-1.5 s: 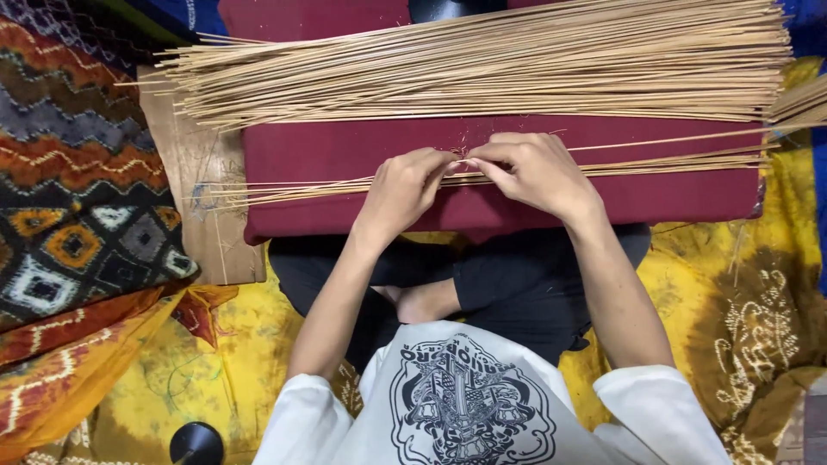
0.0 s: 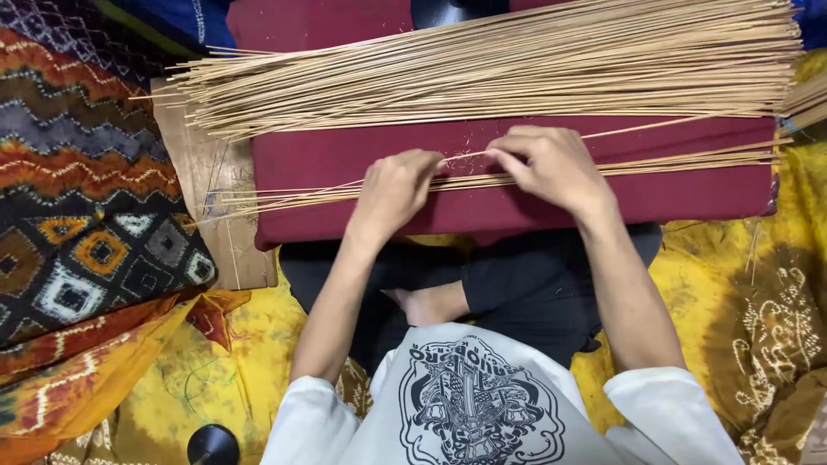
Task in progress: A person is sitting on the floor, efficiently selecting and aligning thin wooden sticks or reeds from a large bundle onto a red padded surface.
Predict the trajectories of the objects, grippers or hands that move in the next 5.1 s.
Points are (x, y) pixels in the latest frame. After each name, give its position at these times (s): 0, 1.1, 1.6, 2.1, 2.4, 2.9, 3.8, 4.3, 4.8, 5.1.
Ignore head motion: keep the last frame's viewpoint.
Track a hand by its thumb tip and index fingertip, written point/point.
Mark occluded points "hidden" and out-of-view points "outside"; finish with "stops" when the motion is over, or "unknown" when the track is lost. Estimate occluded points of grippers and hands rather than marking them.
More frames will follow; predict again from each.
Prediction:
thin wooden stick: (455, 158) (397, 172) (376, 173) (361, 187) (342, 191) (429, 161) hidden hidden hidden hidden
small bundle of thin sticks: (491, 180) (491, 180) (491, 180) (491, 180) (491, 180) (491, 180) (494, 180) (503, 176) (521, 178) (527, 183)
left hand: (434, 166)/(447, 165) (436, 169)/(453, 163) (439, 169)/(451, 167) (451, 175)/(466, 171) (430, 173)/(444, 161) (416, 167)/(421, 163) (442, 185)/(444, 180) (436, 186)/(434, 179) (478, 186)/(465, 177) (522, 190)/(506, 183)
right hand: (491, 159)/(485, 157) (503, 160)/(497, 157) (513, 162)/(508, 158) (518, 165)/(515, 161) (640, 126)/(633, 117) (569, 152)/(563, 148) (543, 179)/(545, 170) (546, 173)/(552, 164) (589, 159)/(609, 176) (575, 172)/(601, 157)

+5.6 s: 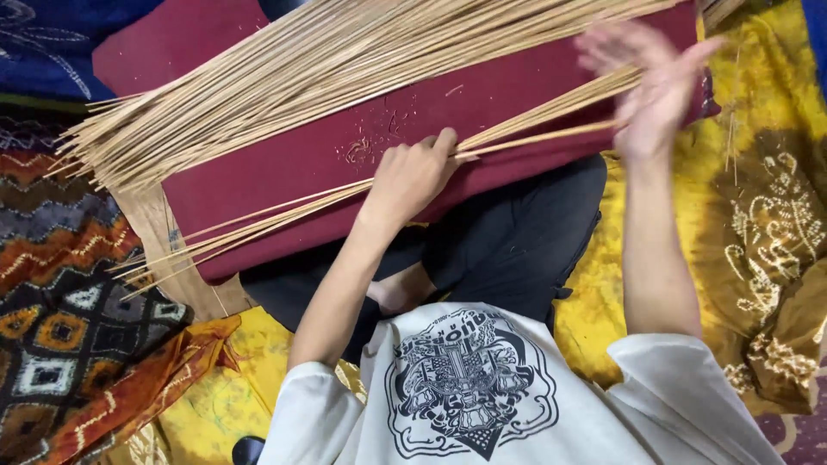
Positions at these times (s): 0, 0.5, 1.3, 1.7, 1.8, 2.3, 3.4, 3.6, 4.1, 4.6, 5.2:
small bundle of thin sticks: (388, 176) (392, 179) (446, 141) (426, 150) (419, 146) (412, 150) (392, 157) (390, 155) (378, 158) stops
left hand: (452, 157)/(437, 146) (474, 151)/(461, 137) (364, 168)/(344, 180) (359, 173)/(337, 182) (352, 170)/(338, 177) (353, 171)/(342, 170) (343, 165)/(321, 174) (345, 162)/(320, 177) (331, 159)/(312, 158) (319, 42)/(306, 37) (307, 47)/(301, 43)
right hand: (712, 68)/(605, 35) (511, 93)/(537, 114) (542, 71)/(559, 111) (541, 70)/(560, 102) (544, 68)/(565, 97) (546, 75)/(565, 93) (539, 75)/(548, 104) (532, 75)/(542, 98) (523, 75)/(531, 79) outside outside

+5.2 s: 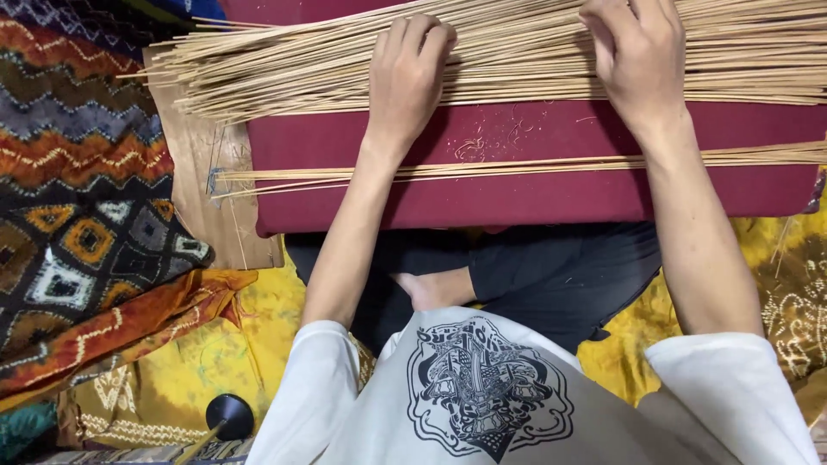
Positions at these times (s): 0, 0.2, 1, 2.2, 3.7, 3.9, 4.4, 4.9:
thin wooden stick: hidden (419, 80) (389, 146) (381, 161) (341, 164) (347, 165) (351, 164) (336, 169)
left hand: (451, 38)/(448, 33) (486, 71)/(487, 61) (464, 134)/(462, 134) (474, 132)/(472, 129) (474, 138)/(473, 134) (469, 138)/(469, 136) (465, 142)/(466, 140) (460, 145)/(463, 141)
right hand: (587, 15)/(589, 10) (565, 67)/(561, 60) (576, 119)/(573, 117) (542, 121)/(540, 115) (516, 132)/(510, 123) (520, 128)/(515, 123) (521, 136)/(510, 126) (538, 134)/(535, 127)

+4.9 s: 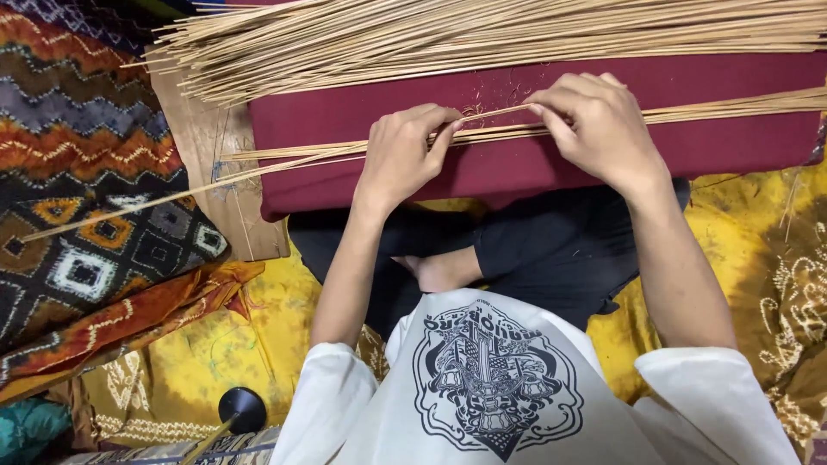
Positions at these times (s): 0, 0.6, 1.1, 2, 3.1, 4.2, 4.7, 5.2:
thin wooden stick: (323, 156) (328, 137) (342, 137) (349, 133) (345, 124) (319, 141) (365, 117) (366, 124)
left hand: (452, 126)/(456, 121) (466, 120)/(457, 122) (460, 124)/(457, 120) (465, 121)/(444, 130) (471, 108)/(444, 120) (462, 119)/(473, 104) (443, 118)/(454, 96) (436, 121)/(454, 97)
right hand: (536, 110)/(533, 102) (526, 116)/(522, 107) (527, 114)/(522, 107) (513, 111)/(508, 107) (512, 103)/(512, 97) (504, 106)/(490, 97) (530, 99)/(513, 89) (528, 98)/(509, 87)

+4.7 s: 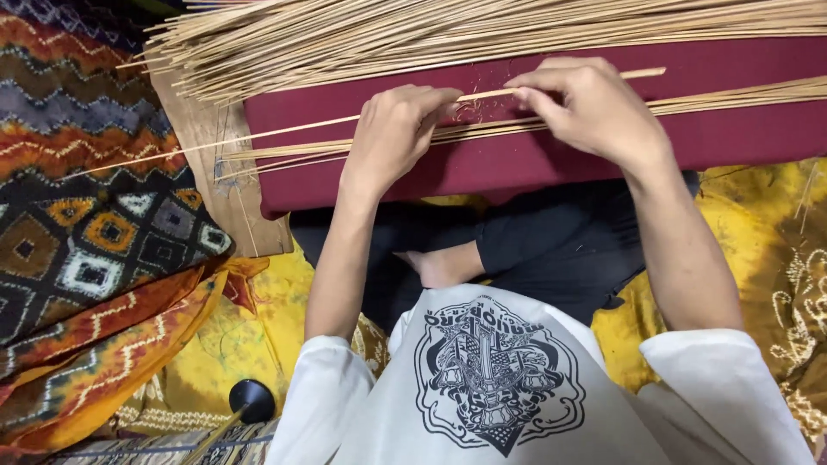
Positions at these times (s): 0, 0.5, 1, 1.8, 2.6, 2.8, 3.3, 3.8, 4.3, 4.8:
thin wooden stick: (364, 116) (366, 123) (339, 128) (328, 148) (346, 140) (325, 141) (311, 136) (336, 131) (307, 138) (301, 157)
left hand: (442, 116)/(453, 94) (435, 119)/(453, 95) (441, 114)/(454, 96) (458, 119)/(454, 121) (464, 109)/(474, 112) (471, 100)/(468, 105) (468, 106)/(455, 109) (471, 101)/(474, 98) (471, 110)/(480, 105) (476, 110)/(480, 97)
right hand: (530, 97)/(513, 86) (528, 96)/(509, 85) (527, 96)/(506, 83) (497, 114)/(492, 107) (510, 108)/(498, 102) (503, 109)/(495, 102) (512, 100)/(507, 93) (520, 93)/(517, 85) (549, 96)/(542, 93) (568, 75)/(561, 67)

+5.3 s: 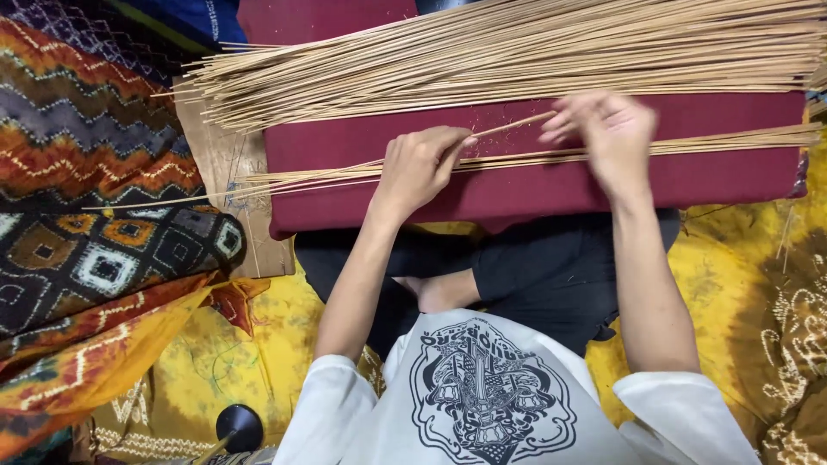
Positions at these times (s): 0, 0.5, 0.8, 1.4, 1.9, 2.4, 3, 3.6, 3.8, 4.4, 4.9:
thin wooden stick: (323, 180) (324, 181) (321, 183) (317, 177) (310, 165) (304, 165) (301, 165) (300, 165) (299, 165) (289, 170) (292, 182)
left hand: (461, 143)/(465, 132) (462, 148)/(466, 138) (461, 147)/(469, 148) (477, 151)/(487, 149) (481, 153)/(492, 156) (471, 160)/(484, 160) (472, 161)/(484, 162) (468, 158)/(481, 159) (468, 154)/(482, 154) (469, 143)/(468, 139) (466, 135)/(465, 130)
right hand: (582, 95)/(574, 100) (550, 127)/(545, 107) (554, 129)/(541, 121) (547, 142)/(537, 135) (539, 152)/(528, 143) (531, 161)/(520, 154) (526, 162)/(518, 154) (525, 157)/(515, 149) (522, 152)/(514, 143) (519, 139)/(508, 132) (524, 124)/(517, 113)

